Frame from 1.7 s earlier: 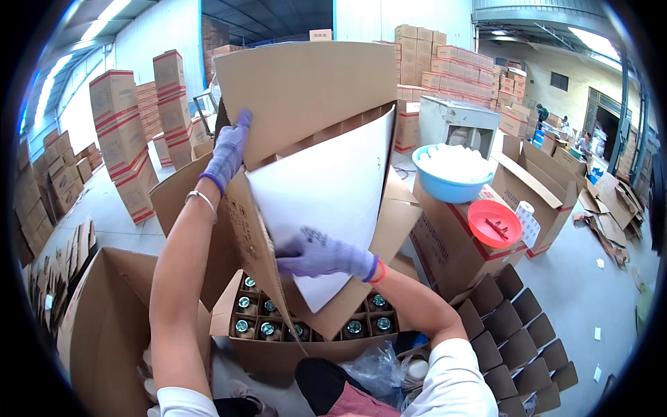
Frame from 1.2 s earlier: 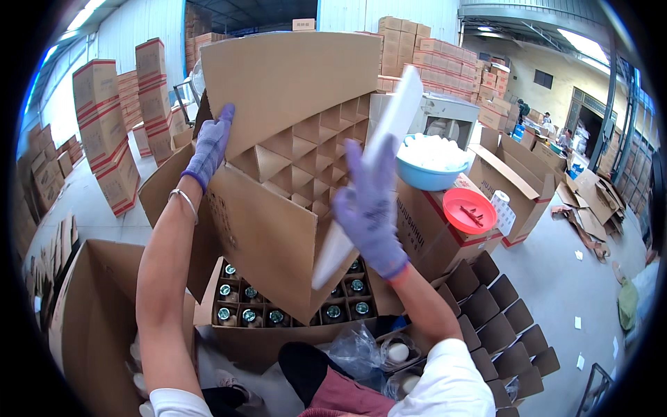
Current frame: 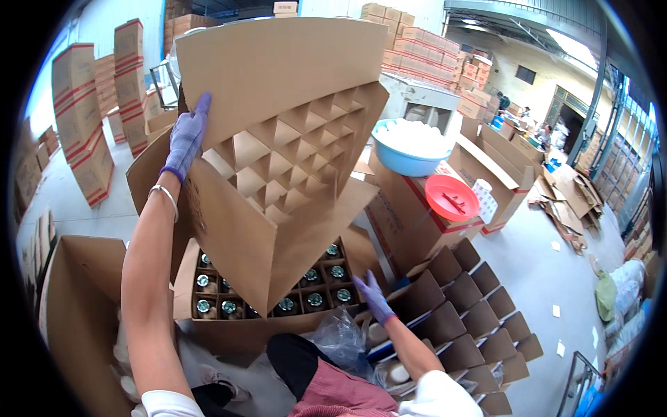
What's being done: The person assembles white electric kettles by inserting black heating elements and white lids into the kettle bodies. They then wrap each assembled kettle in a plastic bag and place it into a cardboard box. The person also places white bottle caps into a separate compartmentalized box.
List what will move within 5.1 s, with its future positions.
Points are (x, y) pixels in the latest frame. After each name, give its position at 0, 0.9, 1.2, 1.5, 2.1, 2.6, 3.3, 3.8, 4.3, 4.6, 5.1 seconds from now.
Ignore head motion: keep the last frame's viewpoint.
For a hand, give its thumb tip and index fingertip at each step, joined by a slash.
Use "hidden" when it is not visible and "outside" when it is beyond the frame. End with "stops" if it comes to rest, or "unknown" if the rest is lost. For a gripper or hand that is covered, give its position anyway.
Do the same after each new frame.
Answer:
cardboard box with empty dividers: (276, 162) (244, 169) (245, 178) (236, 188) (248, 197) (143, 293) hidden hidden hidden hidden hidden
large cardboard box of white kettles: (92, 318) (92, 318) (92, 318) (92, 318) (92, 318) (92, 318) (92, 318) (92, 318) (104, 370) (118, 377) (116, 358)
left hand: (204, 94)/(194, 119) (148, 116)/(149, 135) (152, 119)/(158, 139) (155, 120)/(162, 144) (165, 180)/(171, 177) (194, 260)/(189, 236) (103, 318)/(106, 300) unknown
right hand: (357, 279)/(369, 270) (277, 244)/(277, 241) (284, 233)/(289, 225) (289, 248)/(280, 250) (302, 285)/(300, 282) (266, 366)/(250, 358) unknown

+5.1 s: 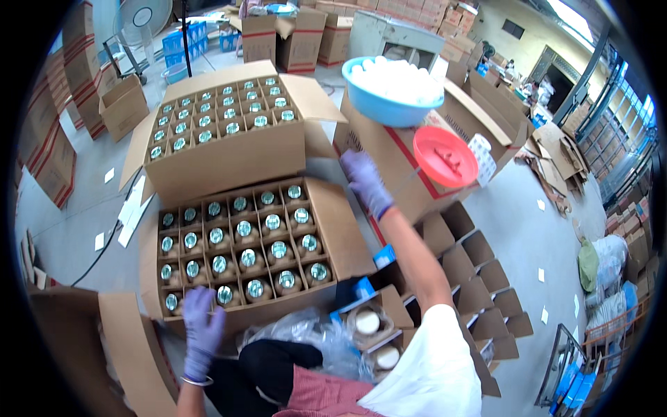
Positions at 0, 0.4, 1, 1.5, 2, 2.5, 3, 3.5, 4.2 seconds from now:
blue basin of white caps: (393, 91) (395, 88) (251, 249) (259, 266) (305, 277) (286, 244) (228, 112) (228, 131) (228, 131)
white bottle cap: hidden hidden hidden hidden hidden hidden (248, 180) (271, 187) hidden
white bottle cap: hidden hidden hidden hidden (189, 286) (189, 286) (189, 286) (187, 290) (168, 292)
left hand: (222, 313)/(213, 295) (239, 293)/(231, 280) (200, 257)/(217, 250) (230, 297)/(244, 291) (281, 314)/(295, 313) (263, 285)/(268, 277) (191, 214)/(192, 208) (216, 291)/(206, 272) (173, 292)/(160, 282)
right hand: (342, 161)/(349, 158) (398, 98)/(398, 106) (328, 239)/(324, 229) (321, 218)/(322, 201) (354, 217)/(355, 203) (366, 214)/(365, 187) (269, 104)/(276, 97) (273, 191)/(277, 174) (302, 198)/(305, 186)

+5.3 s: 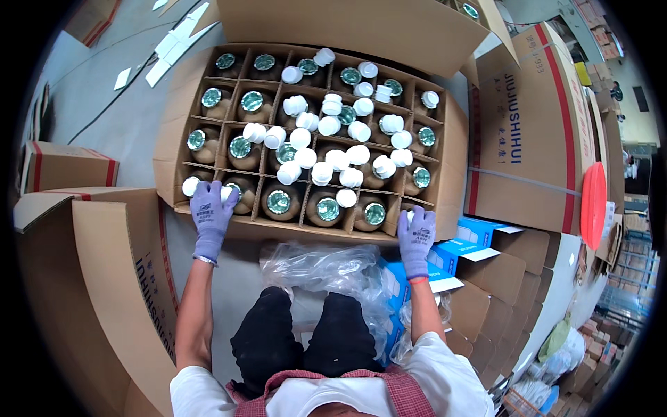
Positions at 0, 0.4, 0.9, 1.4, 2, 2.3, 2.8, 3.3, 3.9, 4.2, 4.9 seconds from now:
white bottle cap: (346, 197) (346, 197) (344, 198) (337, 202) (328, 208) stops
white bottle cap: hidden hidden hidden hidden (380, 216) (367, 210) (375, 215) stops
white bottle cap: (384, 167) (384, 167) (384, 167) (384, 167) (384, 167) (384, 167) (389, 162) (416, 176) (423, 179) stops
white bottle cap: (254, 132) (254, 132) (254, 132) (254, 132) (254, 132) (254, 132) (254, 132) (253, 133) hidden hidden (241, 145)
white bottle cap: hidden hidden hidden hidden hidden hidden hidden (354, 154) (353, 148) (421, 149) (425, 139)
white bottle cap: hidden hidden hidden hidden hidden hidden hidden (272, 138) (272, 138) (274, 137) (252, 97)
left hand: (234, 194)/(220, 182) (249, 195)/(231, 174) (282, 205)/(275, 184) (308, 196)/(291, 174) (203, 136)/(190, 135) (202, 131)/(192, 124) (217, 130)/(206, 122) (255, 140)/(254, 118) (248, 138)/(233, 139) (272, 147)/(269, 118) (258, 99)/(248, 88)
right hand: (403, 216)/(415, 206) (403, 215)/(425, 200) (340, 208)/(348, 192) (312, 212)/(321, 187) (370, 221)/(387, 210) (358, 210)/(371, 194) (382, 176)/(377, 150) (405, 177)/(426, 166) (352, 161)/(349, 143) (419, 154)/(425, 137) (423, 136)/(430, 119)

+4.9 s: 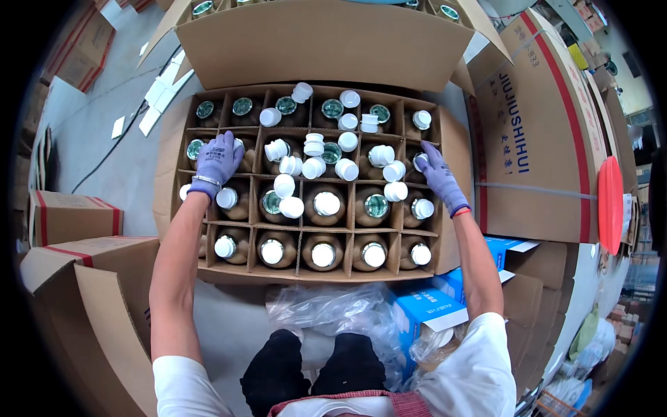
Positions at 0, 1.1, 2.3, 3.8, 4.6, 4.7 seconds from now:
white bottle cap: (270, 117) (270, 117) (270, 117) (199, 105) stops
white bottle cap: hidden hidden hidden hidden (352, 121) (336, 80)
left hand: (240, 147)/(230, 136) (209, 140)/(195, 138) (248, 98)/(231, 98) (210, 111)/(198, 103) (289, 92)/(279, 77) (307, 103)/(293, 83)
right hand: (418, 159)/(423, 139) (422, 154)/(419, 150) (410, 114)/(424, 106) (332, 114)/(331, 104) (345, 131)/(359, 109) (332, 96)/(343, 65)

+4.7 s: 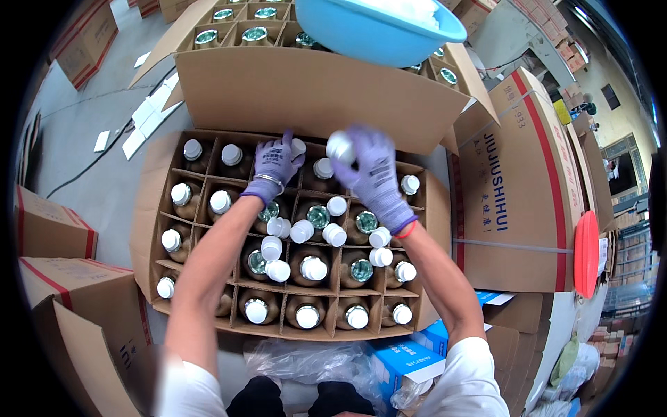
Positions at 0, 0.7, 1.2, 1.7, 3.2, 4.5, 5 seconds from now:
white bottle cap: (296, 147) (290, 158) (283, 169) stops
white bottle cap: (341, 147) (363, 169) (379, 184) stops
white bottle cap: (277, 270) (277, 270) (277, 270) (277, 270) (277, 270) (249, 257) (254, 260)
white bottle cap: hidden hidden hidden hidden (364, 144) (352, 152) (361, 180)
left hand: (301, 157)/(289, 134) (296, 158)/(283, 143) (301, 243)/(303, 213) (341, 96)/(348, 82) (283, 204)/(278, 191) (264, 263)/(243, 243) (274, 247)/(271, 243)
right hand: (333, 162)/(348, 129) (347, 188)/(358, 171) (326, 249)/(331, 224) outside (352, 277)/(364, 253) (346, 159)/(351, 140) (350, 229)/(358, 199)

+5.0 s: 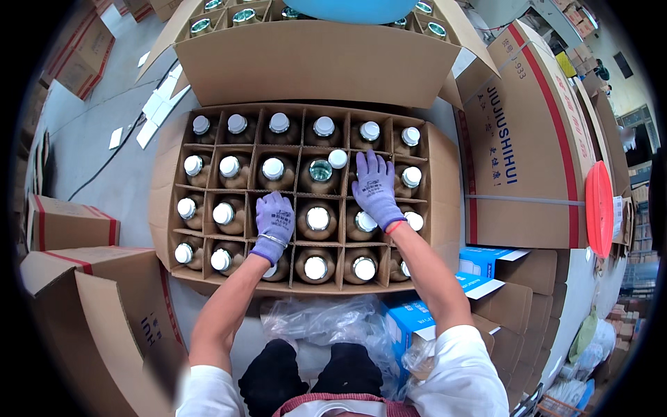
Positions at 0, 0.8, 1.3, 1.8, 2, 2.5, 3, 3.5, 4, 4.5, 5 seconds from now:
red plastic bowl: (598, 210) (598, 210) (598, 210) (598, 210) (603, 223) (339, 207) (294, 270) (310, 245) stops
large cardboard box of white kettles: (99, 328) (99, 328) (99, 328) (99, 328) (99, 328) (99, 328) (130, 378) (189, 354) (179, 339) (136, 368) (127, 366)
white bottle cap: (357, 131) (373, 174) (373, 174) (373, 174) (373, 174) hidden hidden hidden hidden hidden hidden
white bottle cap: (338, 158) (318, 165) (320, 168) (326, 187) (326, 187) hidden hidden hidden hidden hidden hidden
left hand: (283, 205)/(280, 202) (225, 237)/(219, 220) (178, 250)/(163, 237) (185, 240)/(180, 234) (200, 251)/(195, 243) outside outside/(175, 400) (264, 396)/(237, 390) unknown
right hand: (355, 182)/(360, 152) (326, 172)/(328, 153) (317, 178)/(331, 151) (460, 171)/(471, 137) (586, 240)/(597, 230) (350, 261)/(353, 257) (279, 354)/(260, 336) (199, 349)/(185, 326) (236, 312)/(205, 313) (160, 286)/(158, 284) (171, 300)/(163, 294)

